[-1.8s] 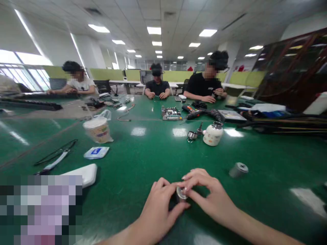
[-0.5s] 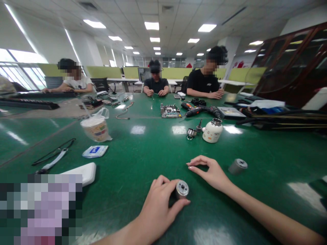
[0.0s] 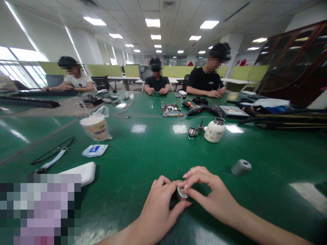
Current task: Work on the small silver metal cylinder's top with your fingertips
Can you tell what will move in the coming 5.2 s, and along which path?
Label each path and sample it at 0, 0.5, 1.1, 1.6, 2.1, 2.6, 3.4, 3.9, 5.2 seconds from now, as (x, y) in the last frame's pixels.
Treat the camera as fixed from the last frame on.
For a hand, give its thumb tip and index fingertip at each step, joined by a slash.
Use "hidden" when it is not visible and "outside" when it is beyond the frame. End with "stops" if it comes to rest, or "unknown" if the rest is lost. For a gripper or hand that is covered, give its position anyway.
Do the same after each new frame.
right hand: (184, 188)/(185, 190) (185, 190)/(184, 184) (190, 168)/(191, 165) (185, 187)/(187, 191) (188, 185)/(189, 173) (190, 166)/(193, 164) (186, 187)/(188, 191) (191, 180)/(192, 175) (188, 177)/(191, 176)

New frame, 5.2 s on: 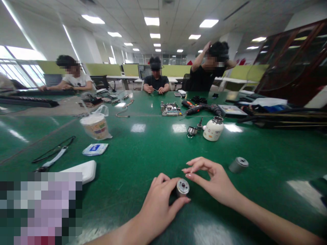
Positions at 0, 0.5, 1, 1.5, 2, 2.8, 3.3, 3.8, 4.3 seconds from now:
right hand: (187, 173)/(190, 173) (189, 173)/(192, 172) (187, 175)/(191, 172) (190, 167)/(190, 162) (183, 185)/(184, 182) (185, 178)/(187, 178) (190, 164)/(193, 164) (188, 179)/(192, 179) (189, 173)/(192, 171)

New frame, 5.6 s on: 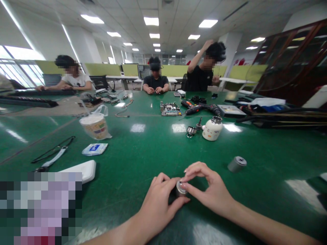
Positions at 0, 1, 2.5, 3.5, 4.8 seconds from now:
left hand: (187, 199)/(188, 187) (188, 200)/(187, 188) (163, 167)/(167, 164) (183, 187)/(189, 179) (179, 184)/(189, 181)
right hand: (183, 183)/(187, 178) (194, 171)/(200, 174) (180, 199)/(175, 185) stops

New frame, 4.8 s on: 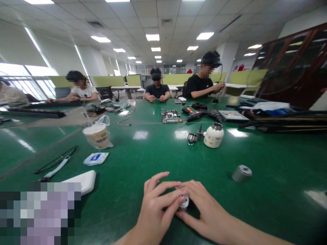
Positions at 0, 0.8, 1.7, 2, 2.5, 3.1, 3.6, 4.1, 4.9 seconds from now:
left hand: (179, 197)/(188, 193) (180, 200)/(179, 185) (181, 195)/(181, 190) (184, 197)/(183, 190) (185, 205)/(176, 187) (167, 175)/(164, 168) (177, 186)/(176, 180) (187, 204)/(186, 190) (174, 181)/(173, 180)

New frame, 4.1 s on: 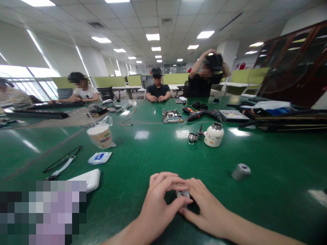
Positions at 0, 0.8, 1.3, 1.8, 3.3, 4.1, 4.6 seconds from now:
left hand: (188, 200)/(187, 187) (175, 178)/(173, 178) (170, 176)/(168, 171) (184, 194)/(184, 188) (172, 177)/(169, 172) (187, 194)/(187, 186) (180, 189)/(179, 170)

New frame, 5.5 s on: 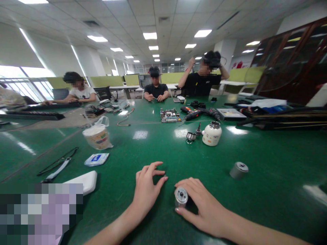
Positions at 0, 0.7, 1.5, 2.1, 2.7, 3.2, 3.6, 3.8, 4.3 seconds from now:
left hand: (164, 176)/(163, 164) (179, 190)/(181, 186) (181, 194)/(182, 189) (167, 179)/(166, 170) (180, 192)/(179, 189) (187, 204)/(184, 189) (184, 195)/(183, 191) (181, 191)/(178, 187) (181, 191)/(182, 186)

